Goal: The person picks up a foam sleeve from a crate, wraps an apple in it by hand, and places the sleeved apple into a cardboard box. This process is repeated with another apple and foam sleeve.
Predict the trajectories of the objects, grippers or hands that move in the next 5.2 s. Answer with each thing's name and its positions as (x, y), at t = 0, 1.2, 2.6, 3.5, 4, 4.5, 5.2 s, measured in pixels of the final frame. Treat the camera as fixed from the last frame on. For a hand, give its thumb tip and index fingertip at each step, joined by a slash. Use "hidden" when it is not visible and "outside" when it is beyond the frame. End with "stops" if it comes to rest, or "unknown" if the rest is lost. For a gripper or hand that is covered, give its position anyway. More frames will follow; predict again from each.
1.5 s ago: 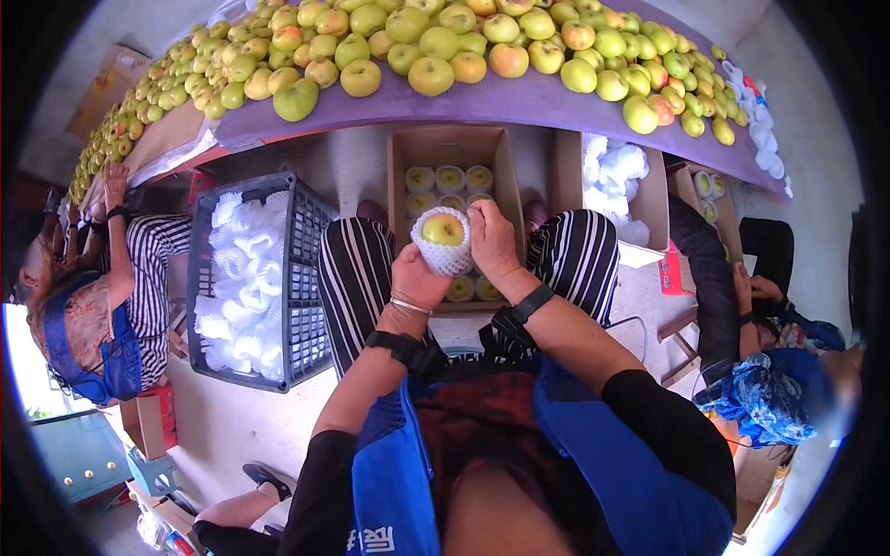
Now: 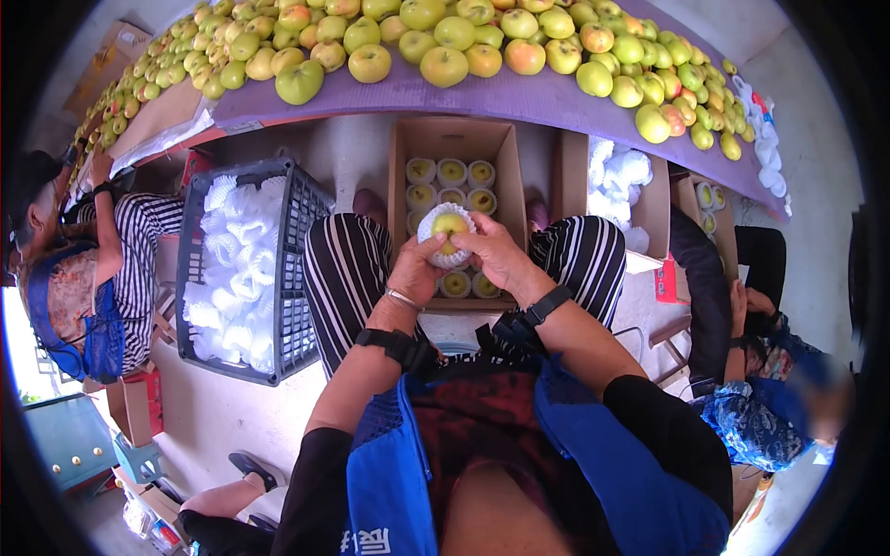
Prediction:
yellow apple in white foam sleeve: (446, 234) (422, 234) (421, 283) (422, 283) (426, 283) (435, 286) hidden
left hand: (440, 235)/(448, 224) (415, 231)/(415, 220) (295, 214)/(333, 184) (311, 208)/(345, 185) (323, 199)/(355, 181) unknown
right hand: (457, 236)/(452, 218) (465, 257)/(436, 208) (422, 288)/(417, 268) (425, 292)/(416, 269) (431, 283)/(417, 270) (442, 284)/(430, 271) (393, 242)/(380, 230)

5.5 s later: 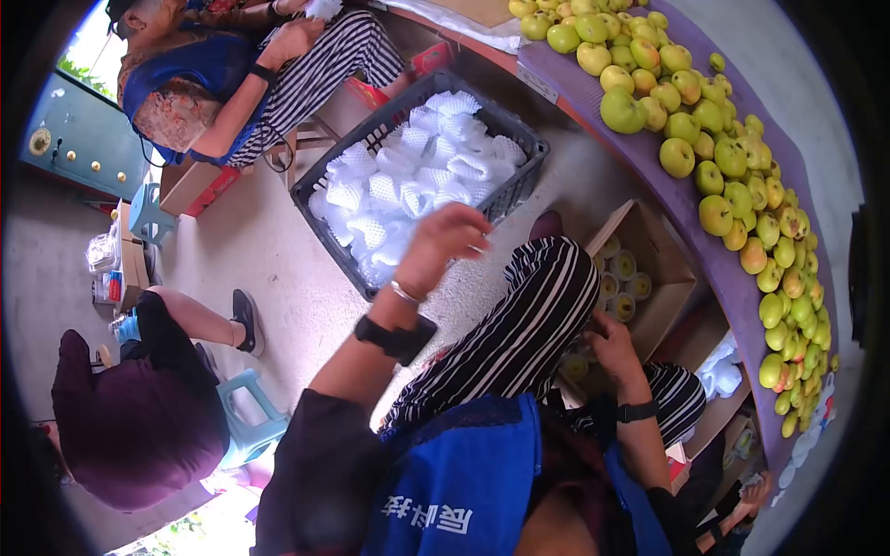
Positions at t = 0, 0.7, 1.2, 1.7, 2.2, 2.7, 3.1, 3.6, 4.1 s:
white foam net sleeve: hidden (336, 199) (450, 193) (626, 344) (620, 338) (646, 335) (633, 327) (620, 322) (618, 313)
left hand: (466, 229)/(473, 221) (340, 195)/(328, 207) (429, 184)/(435, 168) (617, 328)/(628, 325) (618, 327)/(622, 323) (630, 321)/(644, 312) (636, 348)/(644, 309) (628, 319)/(633, 309) (634, 322)/(636, 311)
right hand: (589, 333)/(582, 319) (583, 336)/(583, 323) (613, 319)/(611, 309) (643, 350)/(647, 330) (639, 334)/(637, 321) (669, 334)/(661, 321) (649, 332)/(643, 325) (612, 339)/(632, 311) (591, 345)/(595, 328)

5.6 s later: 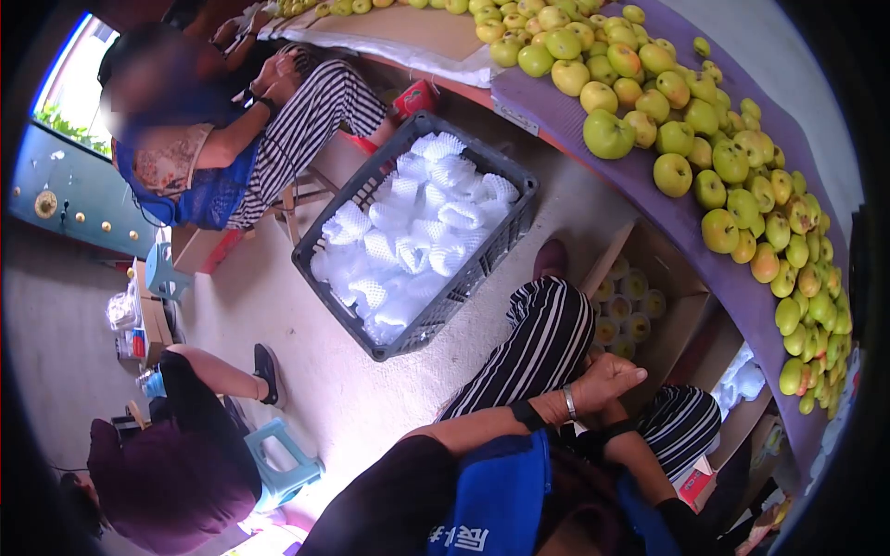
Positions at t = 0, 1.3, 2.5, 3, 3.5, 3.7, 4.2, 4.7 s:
green apple: (751, 225) (751, 225) (751, 225) (751, 225) (751, 225) (738, 204) (759, 213) (699, 358)
left hand: (644, 373)/(614, 387) (617, 360)/(609, 351) (628, 368)/(629, 364) (617, 357)/(618, 354) (621, 360)/(622, 356) (624, 356)/(624, 351) (628, 352)/(627, 347) (617, 349)/(615, 348)
right hand: (581, 389)/(585, 367) (631, 377)/(637, 377) (631, 371)/(634, 363) (691, 347)/(705, 334) (755, 248)/(770, 237) (738, 212)/(754, 225) (761, 219)/(765, 219) (718, 396)/(725, 348)

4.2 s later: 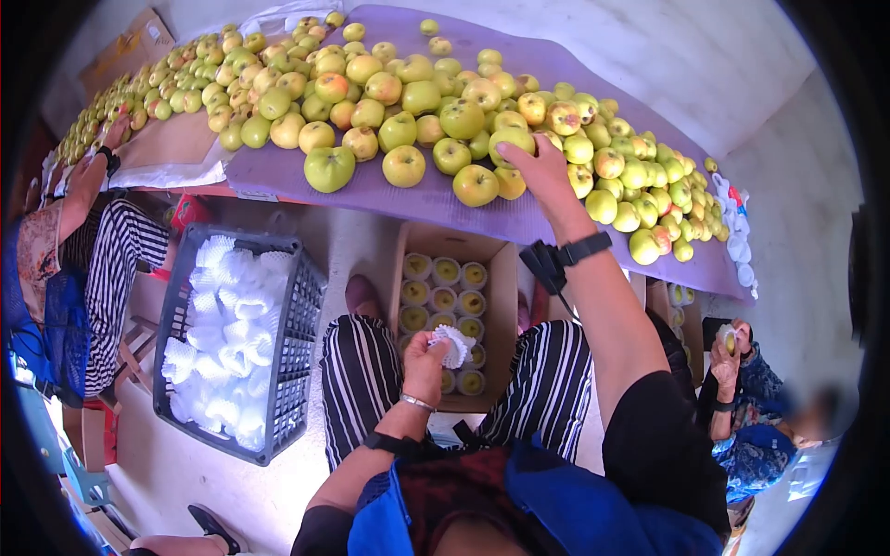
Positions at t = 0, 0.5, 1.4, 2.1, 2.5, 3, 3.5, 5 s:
white foam net sleeve: (451, 345) (445, 345) (445, 344) (458, 349) (459, 352) (465, 349) stops
green apple: (512, 145) (522, 307) (471, 349) (465, 346) (462, 352) (461, 345) (471, 341) (452, 344)
left hand: (447, 340)/(443, 336) (441, 342)/(440, 341) (448, 347)/(443, 345) (451, 350)/(449, 347) (459, 353)/(451, 344) (455, 349)/(449, 333) (451, 349)/(445, 340) (461, 351)/(444, 326)
right hand: (502, 151)/(514, 146) (547, 328)/(530, 283) (482, 357)/(468, 341) (467, 365)/(481, 320) (469, 373)/(474, 328) (482, 349)/(481, 332) (475, 364)/(477, 325) (495, 328)/(493, 332)

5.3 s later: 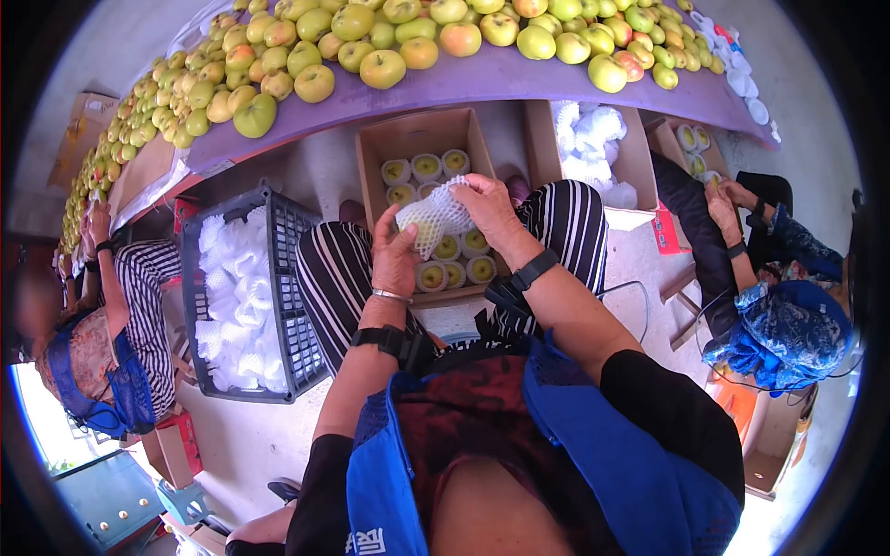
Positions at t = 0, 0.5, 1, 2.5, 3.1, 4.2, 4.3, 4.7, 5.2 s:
white foam net sleeve: (435, 217) (434, 223) (413, 221) (430, 233) (408, 228) (463, 262) (461, 264) stops
green apple: (423, 228) (422, 231) (415, 235) (433, 226) (407, 219) (463, 258) (462, 261) (460, 261) (462, 269)
left hand: (414, 227)/(401, 207) (414, 225)/(406, 211) (411, 230)/(405, 216) (399, 222)/(417, 205) (377, 221)/(401, 203) (340, 226)/(365, 225) (338, 227)/(362, 224) (329, 232)/(350, 228) (343, 231)/(361, 230)
right hand: (453, 190)/(450, 191) (446, 200)/(441, 199) (420, 229)/(412, 214) (442, 196)/(445, 201) (438, 213)/(438, 206) (460, 266)/(455, 240) (463, 273)/(457, 250) (466, 269)/(454, 252) (466, 273)/(456, 259)

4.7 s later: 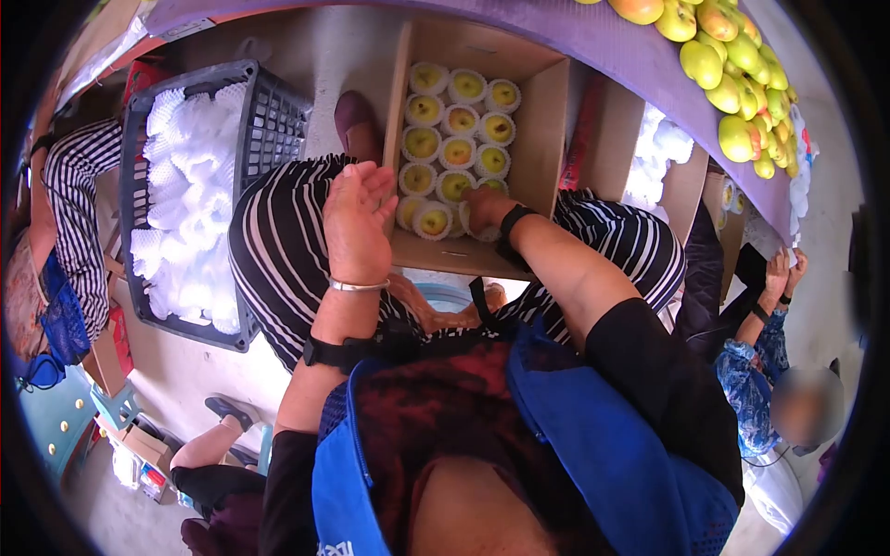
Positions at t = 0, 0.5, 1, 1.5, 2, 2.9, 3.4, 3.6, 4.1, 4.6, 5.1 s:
white foam net sleeve: hidden hidden hidden hidden (191, 226) (485, 228) (524, 202) (513, 205) (513, 214) (476, 184) (445, 214)
left hand: (344, 169)/(374, 165) (366, 171)/(390, 171) (383, 173)/(408, 174) (275, 297)/(315, 279) (211, 219)/(201, 226) (469, 215)/(456, 211) (510, 223)/(505, 187) (491, 206)/(474, 206) (497, 193)/(511, 198) (479, 190)/(470, 172) (470, 198)/(466, 179)
right hand: (480, 231)/(469, 202) (473, 229)/(465, 206) (479, 180)/(479, 179) (500, 215)/(501, 218) (492, 211)/(500, 205) (514, 255)/(501, 228) (529, 203)/(535, 193) (549, 194)/(555, 184) (548, 196)/(548, 179) (468, 236)/(479, 180) (436, 231)/(431, 227)

